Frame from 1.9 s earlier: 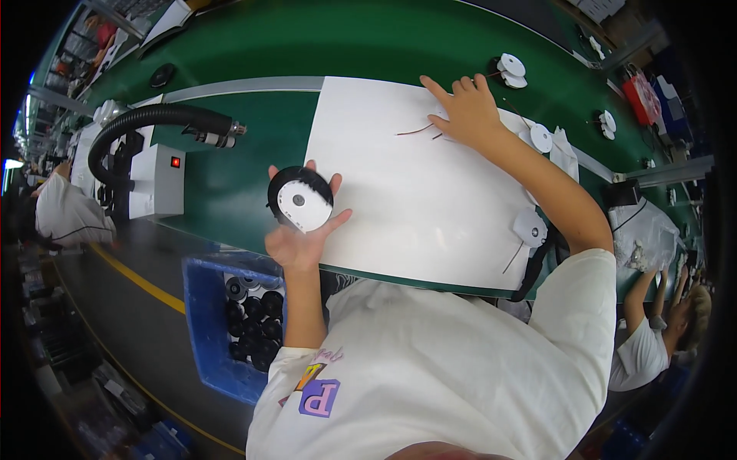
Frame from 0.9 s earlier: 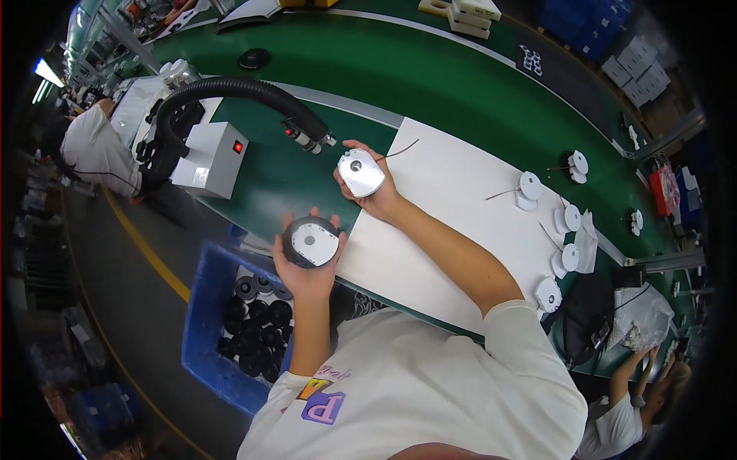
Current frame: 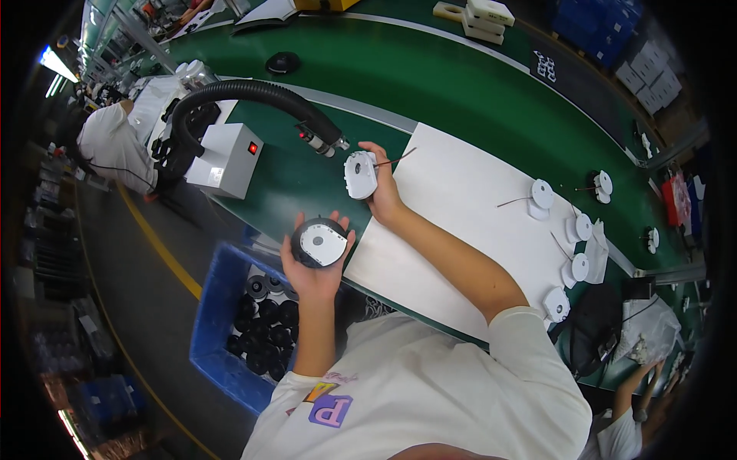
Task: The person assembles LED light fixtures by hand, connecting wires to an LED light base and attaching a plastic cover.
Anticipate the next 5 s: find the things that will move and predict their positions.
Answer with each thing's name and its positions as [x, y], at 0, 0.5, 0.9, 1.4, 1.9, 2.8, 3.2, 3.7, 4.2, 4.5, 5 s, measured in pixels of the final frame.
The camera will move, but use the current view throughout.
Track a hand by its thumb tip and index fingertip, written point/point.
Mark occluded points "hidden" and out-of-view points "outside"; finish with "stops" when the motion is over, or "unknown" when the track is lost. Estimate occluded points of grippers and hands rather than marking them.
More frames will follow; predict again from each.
black round cover with white insert: [319, 243] [324, 241] [323, 240] [321, 189] [391, 191] [410, 214] [419, 220] [422, 226] stops
white wired LED base: [360, 175] [358, 167] [355, 164] [387, 176] [483, 212] [421, 214] [432, 226] [437, 230] stops
left hand: [288, 237]/[303, 211] [293, 234]/[309, 210] [292, 233]/[308, 209] [292, 178]/[310, 160] [354, 167]/[392, 147] [394, 202]/[422, 170] [400, 216]/[432, 173] [414, 227]/[437, 178] [420, 231]/[443, 185] [412, 216]/[447, 186] [424, 221]/[439, 182]
right hand: [379, 148]/[360, 143] [378, 143]/[362, 135] [374, 139]/[355, 137] [403, 150]/[376, 146] [509, 188]/[481, 172] [416, 222]/[424, 188] [423, 240]/[435, 201] [429, 243]/[440, 205] [434, 247]/[443, 210] [429, 244]/[436, 205] [433, 236]/[421, 194]

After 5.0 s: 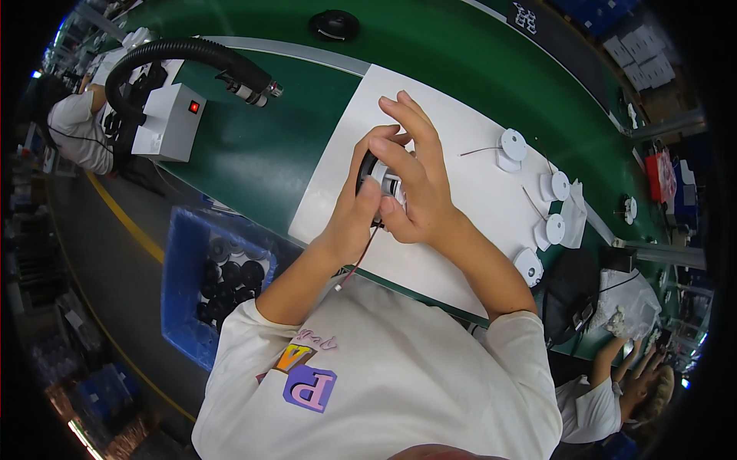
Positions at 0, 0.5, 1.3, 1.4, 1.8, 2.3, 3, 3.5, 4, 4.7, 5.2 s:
black round cover with white insert: [368, 178] [363, 216] [367, 208] [367, 208] [373, 221] [381, 243] [375, 203] [442, 191] [548, 104] [590, 140] [590, 140]
white wired LED base: [389, 184] [388, 213] [390, 205] [389, 205] [393, 227] [396, 251] [396, 204] [456, 194] [555, 106] [597, 140] [597, 140]
black round cover with white insert: [334, 24] [334, 24] [334, 24] [334, 24] [334, 24] [334, 24] [334, 24] [334, 24] [334, 24] [467, 118] [334, 134]
white wired LED base: [511, 149] [511, 149] [511, 149] [511, 149] [511, 149] [511, 149] [511, 149] [511, 149] [511, 149] [474, 112] [432, 77]
left hand: [366, 178]/[390, 129] [413, 259]/[402, 169] [404, 254]/[390, 164] [404, 255]/[388, 164] [399, 273]/[408, 176] [401, 288]/[430, 197] [421, 260]/[394, 157] [436, 253]/[415, 150] [437, 126]/[423, 85] [436, 140]/[463, 98] [309, 117]/[341, 100]
right hand: [380, 195]/[361, 144] [411, 243]/[409, 193] [407, 218]/[409, 201] [404, 216]/[406, 200] [393, 223]/[405, 215] [412, 276]/[402, 245] [451, 179]/[444, 137] [427, 239]/[439, 172] [538, 97]/[553, 79] [486, 136]/[493, 113] [459, 48]/[423, 43]

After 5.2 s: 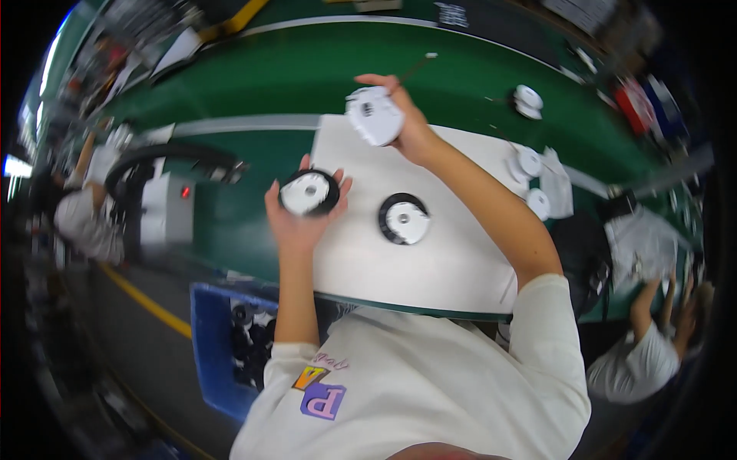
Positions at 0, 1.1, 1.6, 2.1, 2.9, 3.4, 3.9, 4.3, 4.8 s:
black round cover with white insert: [309, 193] [252, 270] [250, 194] [286, 210] [274, 231] [289, 236] [363, 147] [477, 102] [501, 113]
white wired LED base: [374, 115] [263, 178] [276, 191] [278, 207] [292, 233] [297, 233] [370, 147] [483, 98] [508, 110]
black round cover with white insert: [404, 219] [404, 219] [404, 219] [404, 219] [404, 219] [404, 219] [404, 219] [394, 221] [319, 203]
white wired LED base: [525, 163] [525, 163] [525, 163] [525, 163] [525, 163] [525, 163] [525, 163] [525, 163] [547, 164]
left hand: [284, 182]/[308, 159] [228, 275]/[232, 248] [228, 200]/[236, 175] [251, 204]/[281, 161] [277, 234]/[296, 172] [292, 242]/[322, 175] [357, 188]/[338, 159] [385, 224]/[367, 203] [274, 197]/[302, 173]
right hand: [391, 78]/[360, 84] [281, 152]/[261, 165] [301, 151]/[274, 158] [346, 165]/[327, 155] [312, 238]/[310, 202] [329, 239]/[297, 179] [393, 136]/[385, 96] [472, 88]/[477, 65] [506, 150]/[524, 131]

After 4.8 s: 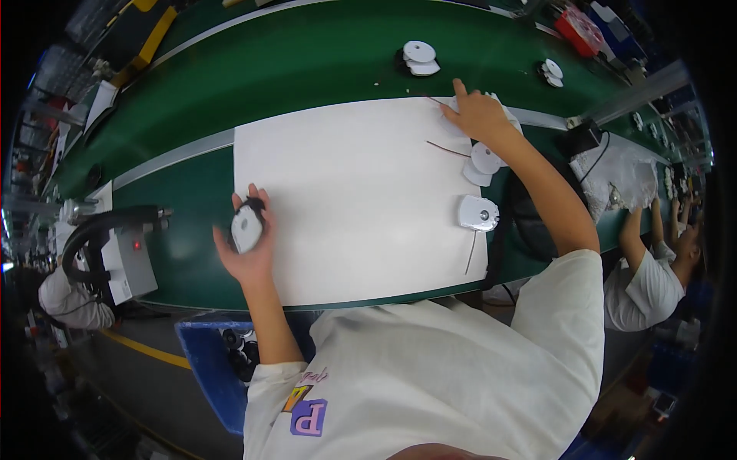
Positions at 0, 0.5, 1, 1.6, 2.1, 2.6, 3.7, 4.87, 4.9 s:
black round cover with white insert: [248, 225] [174, 242] [198, 329] [176, 290] [178, 234] [118, 313] [130, 330] [203, 294] [202, 294]
white wired LED base: [489, 113] [248, 177] [197, 221] [190, 216] [175, 251] [165, 283] [149, 315] [179, 310] [178, 309]
left hand: [213, 226]/[231, 194] [174, 234]/[174, 208] [197, 330]/[191, 301] [176, 284]/[179, 254] [182, 220]/[192, 186] [166, 262]/[187, 202] [211, 275]/[228, 197] [244, 299]/[269, 212] [244, 298]/[268, 211]
right hand: [442, 108]/[458, 83] [265, 125]/[251, 137] [208, 184]/[194, 184] [208, 175]/[196, 188] [239, 167]/[207, 178] [231, 255]/[211, 219] [240, 265]/[200, 235] [250, 183]/[231, 199] [250, 182]/[231, 198]

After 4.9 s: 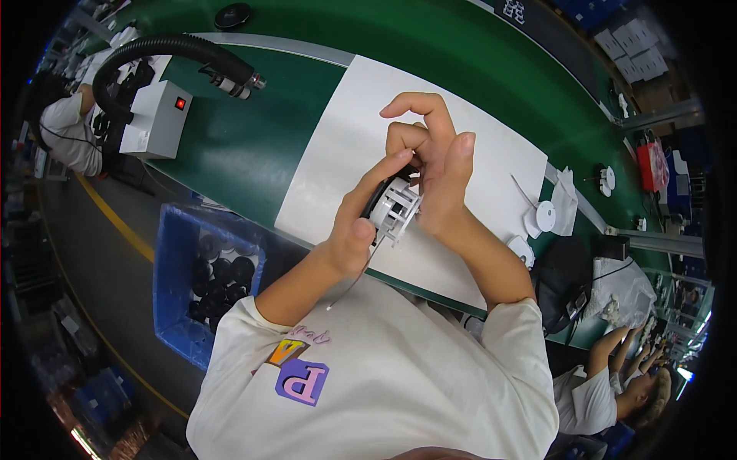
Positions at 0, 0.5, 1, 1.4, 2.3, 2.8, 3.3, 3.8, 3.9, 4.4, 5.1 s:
black round cover with white insert: [381, 202] [364, 193] [377, 198] [552, 120] [618, 189] stops
white wired LED base: [398, 210] [390, 192] [404, 200] [553, 121] [625, 188] stops
white wired LED base: [540, 219] [540, 219] [540, 219] [540, 219] [549, 203] [550, 208] [555, 199] [522, 221] [501, 188] [286, 95] [281, 102]
black round cover with white insert: [231, 16] [231, 16] [231, 16] [231, 16] [231, 16] [283, 32] [427, 71] [353, 203] [310, 158] [245, 168] [246, 194]
left hand: [360, 225]/[405, 153] [388, 231]/[382, 141] [398, 250]/[382, 153] [372, 190]/[358, 146] [397, 104]/[394, 78] [331, 23]/[309, 7] [427, 99]/[435, 68] [399, 172]/[408, 142] [311, 125]/[336, 109] [216, 164]/[230, 146] [220, 190]/[232, 162]
right hand: [482, 132]/[387, 119] [463, 151]/[435, 108] [406, 236]/[411, 169] [495, 106]/[510, 77] [535, 210]/[553, 188] [556, 205]/[556, 178] [580, 176]/[553, 138] [564, 156]/[521, 126] [536, 128]/[494, 102] [310, 63]/[286, 84] [299, 76]/[279, 82]

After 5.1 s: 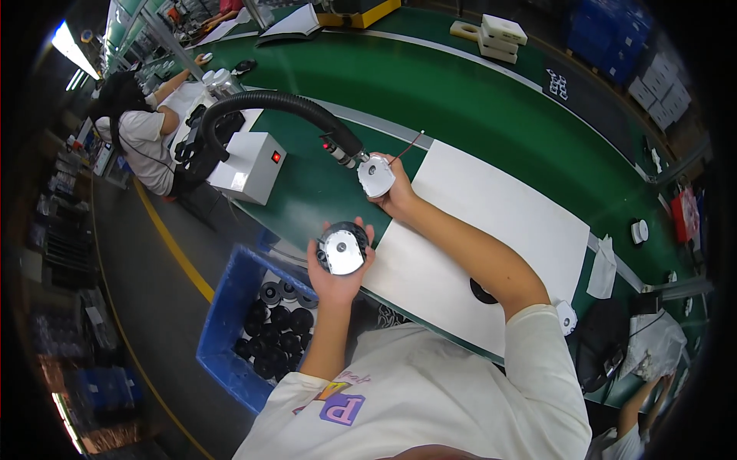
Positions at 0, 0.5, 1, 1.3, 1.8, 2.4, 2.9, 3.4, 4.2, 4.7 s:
white wired LED base: [375, 176] [471, 207] [517, 224] [548, 231] [566, 243] [472, 238] [455, 233] [473, 220] [565, 169] [608, 204]
black round cover with white insert: [342, 248] [370, 173] [464, 217] [460, 229] [452, 233] [452, 235] [449, 227] [473, 214] [562, 171] [602, 202]
black round cover with white insert: [483, 290] [483, 290] [483, 290] [483, 290] hidden hidden hidden hidden [504, 275] [471, 252]
left hand: [311, 242]/[326, 220] [339, 166]/[360, 148] [393, 194]/[436, 175] [387, 203]/[433, 184] [377, 204]/[424, 184] [401, 234]/[436, 197] [417, 245]/[441, 200] [441, 236]/[462, 191] [480, 278]/[473, 241] [427, 233]/[447, 231]
right hand: [388, 155]/[371, 157] [469, 167]/[441, 170] [501, 227]/[491, 203] [548, 196]/[518, 189] [557, 211]/[526, 206] [446, 262]/[449, 227] [439, 256]/[445, 227] [471, 245]/[449, 188] [551, 159]/[558, 140] [558, 320]/[565, 282]

